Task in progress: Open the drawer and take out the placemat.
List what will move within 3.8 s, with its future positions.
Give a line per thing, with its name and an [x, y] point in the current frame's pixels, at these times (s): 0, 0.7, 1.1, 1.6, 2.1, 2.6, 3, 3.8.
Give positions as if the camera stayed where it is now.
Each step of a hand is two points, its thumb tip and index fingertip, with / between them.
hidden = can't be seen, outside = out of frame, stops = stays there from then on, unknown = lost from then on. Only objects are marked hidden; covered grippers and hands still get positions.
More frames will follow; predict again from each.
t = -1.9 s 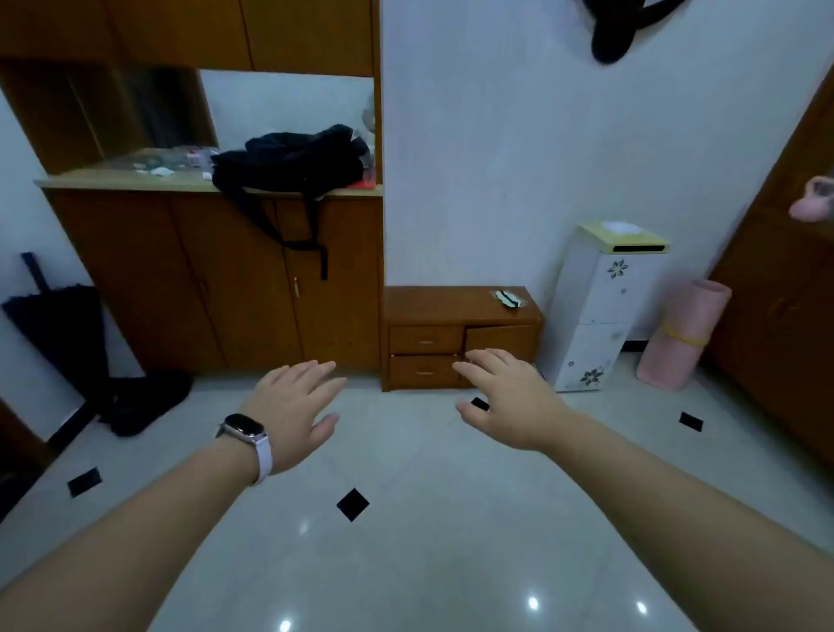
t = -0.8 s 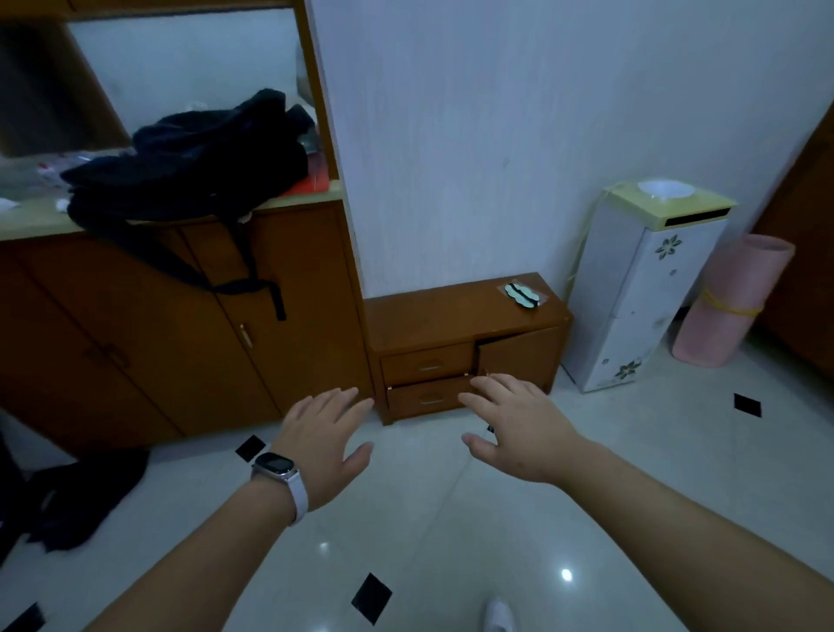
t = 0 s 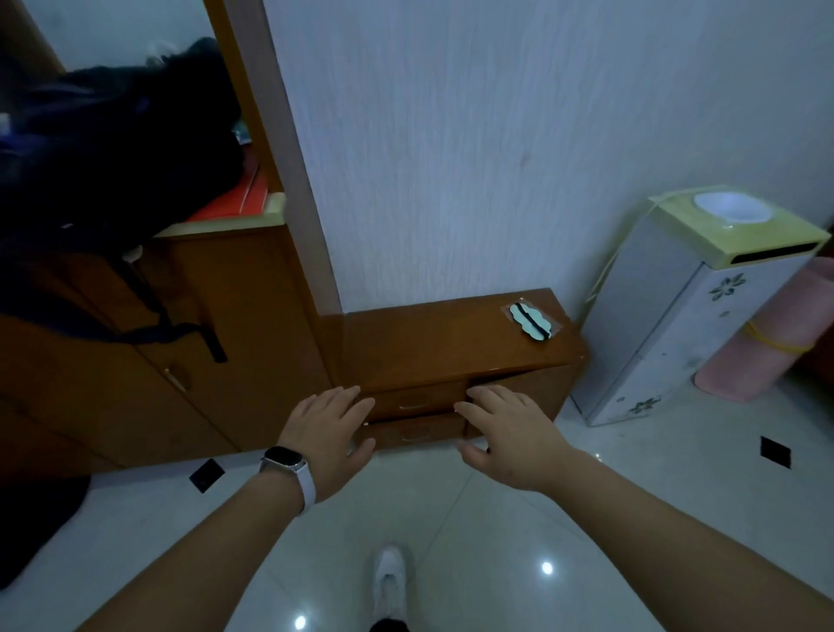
wooden drawer: [412, 400] [412, 400] [412, 400] [414, 398] [413, 398] [418, 411] [421, 425] [422, 439]
left hand: [368, 442]/[363, 415] [378, 365]/[379, 357] [386, 392]/[384, 375] [391, 383]/[388, 367] [391, 384]/[389, 367] stops
right hand: [461, 447]/[461, 415] [417, 374]/[420, 364] [412, 411]/[412, 400] [405, 412]/[404, 403] [404, 415]/[404, 408] [407, 438]/[407, 434] [416, 461]/[418, 462] [417, 480]/[420, 479]

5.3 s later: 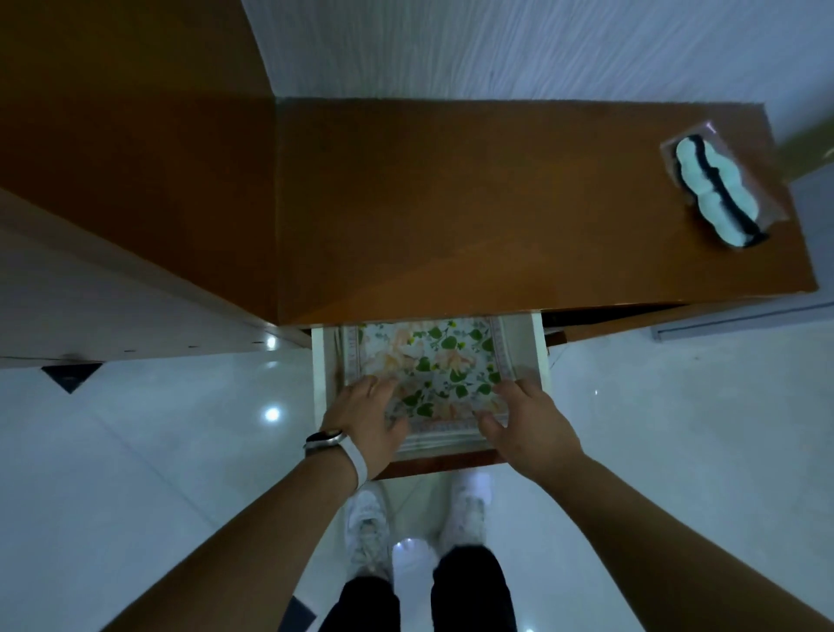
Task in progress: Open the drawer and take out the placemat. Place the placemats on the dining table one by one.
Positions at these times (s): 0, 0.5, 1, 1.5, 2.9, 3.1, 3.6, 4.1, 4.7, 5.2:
white placemat with green leaves and peach flowers: [427, 371] [429, 373] [429, 378] [427, 381] [415, 398] [421, 422] [453, 497] outside hidden hidden
stack of placemats with pink floral top: hidden hidden [433, 399] [429, 402] [417, 413] [422, 439] [453, 538] outside hidden hidden
left hand: [404, 412]/[395, 372] [407, 405]/[365, 378] [399, 398]/[344, 381] [396, 386]/[339, 379] [349, 425]/[334, 410] [352, 452]/[339, 436] [340, 550]/[320, 515] outside unknown
right hand: [479, 409]/[494, 386] [466, 409]/[497, 383] [453, 398]/[496, 365] [457, 401]/[487, 376] [483, 418]/[498, 396] [496, 445]/[510, 424] [578, 577]/[592, 513] outside unknown

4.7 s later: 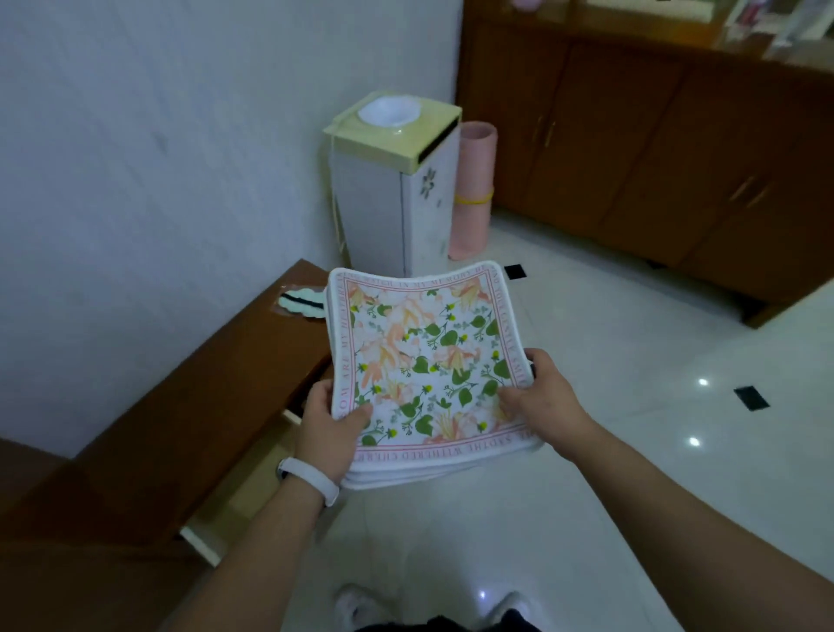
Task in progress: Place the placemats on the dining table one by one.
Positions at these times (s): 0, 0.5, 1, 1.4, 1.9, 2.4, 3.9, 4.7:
white placemat with green leaves and peach flowers: [426, 365] [693, 369] outside outside outside outside hidden hidden
stack of placemats with pink floral top: [426, 381] [738, 389] outside outside outside hidden hidden hidden
left hand: [369, 408]/[353, 390] [613, 384]/[595, 358] [773, 350]/[771, 327] outside outside outside unknown
right hand: [504, 391]/[511, 357] [778, 431]/[794, 398] outside outside outside unknown

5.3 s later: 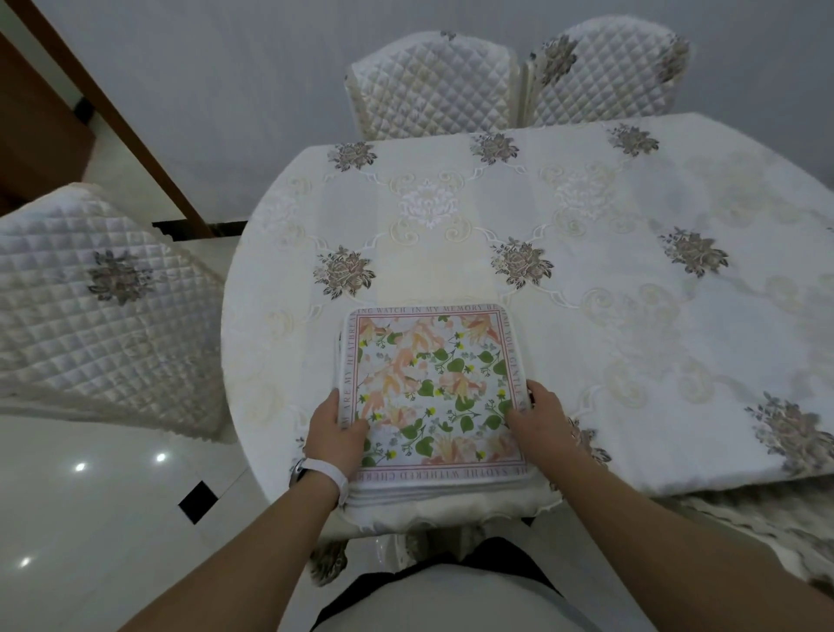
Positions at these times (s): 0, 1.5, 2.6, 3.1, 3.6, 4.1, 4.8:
white placemat with green leaves and peach flowers: [433, 388] [633, 403] outside outside outside outside outside
left hand: [363, 417]/[346, 394] [545, 389]/[547, 371] outside outside outside outside outside
right hand: [507, 412]/[506, 395] [737, 457]/[742, 449] outside outside outside outside outside

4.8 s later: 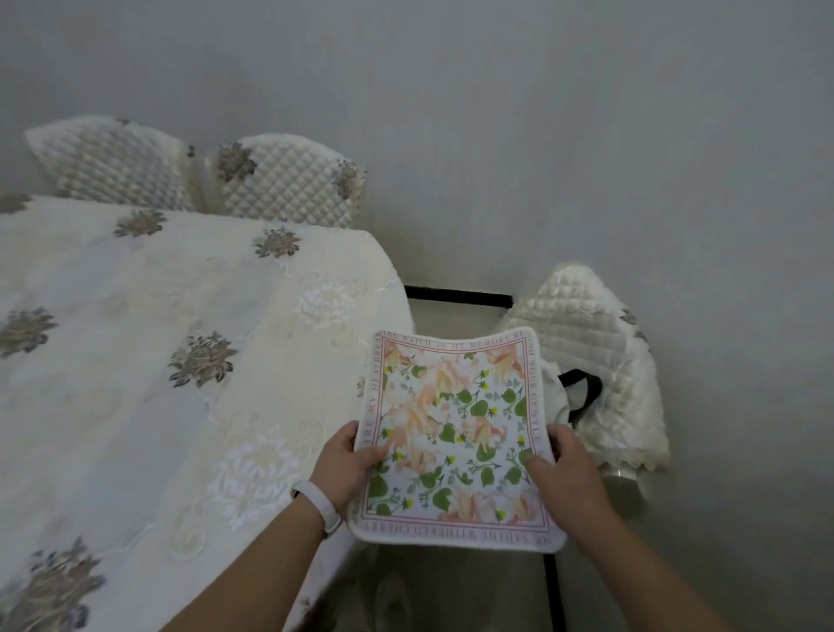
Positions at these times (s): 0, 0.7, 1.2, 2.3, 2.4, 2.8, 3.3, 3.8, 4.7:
white placemat with green leaves and peach flowers: [452, 435] [353, 394] [333, 381] [337, 384] [338, 386] [343, 389] [339, 386] [334, 381] [330, 379]
left hand: [382, 450]/[384, 436] [310, 436]/[302, 420] [327, 423]/[310, 415] [321, 380]/[281, 378] [308, 368]/[277, 361] [274, 362]/[248, 354] [249, 399]/[207, 406] [365, 374]/[312, 367] [398, 410]/[338, 406]
right hand: [529, 454]/[529, 440] [405, 350]/[400, 345] [369, 317]/[365, 312] [331, 347]/[318, 338] [312, 357]/[294, 346] [275, 356]/[255, 344] [323, 318]/[319, 300] [343, 357]/[324, 342] [389, 361]/[373, 347]

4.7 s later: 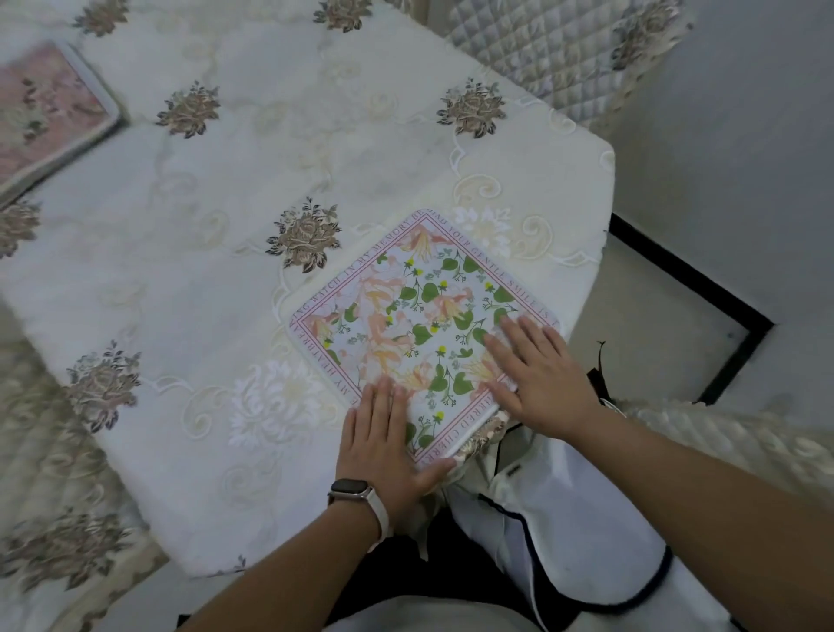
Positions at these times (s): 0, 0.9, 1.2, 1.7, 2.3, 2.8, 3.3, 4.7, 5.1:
white placemat with green leaves and peach flowers: [424, 332] [416, 314] stops
left hand: [452, 456]/[397, 389] [173, 528]/[159, 500] outside outside outside outside outside outside outside
right hand: [490, 379]/[489, 339] [364, 357]/[360, 327] [9, 519]/[12, 465] outside outside outside outside outside outside/[20, 165]

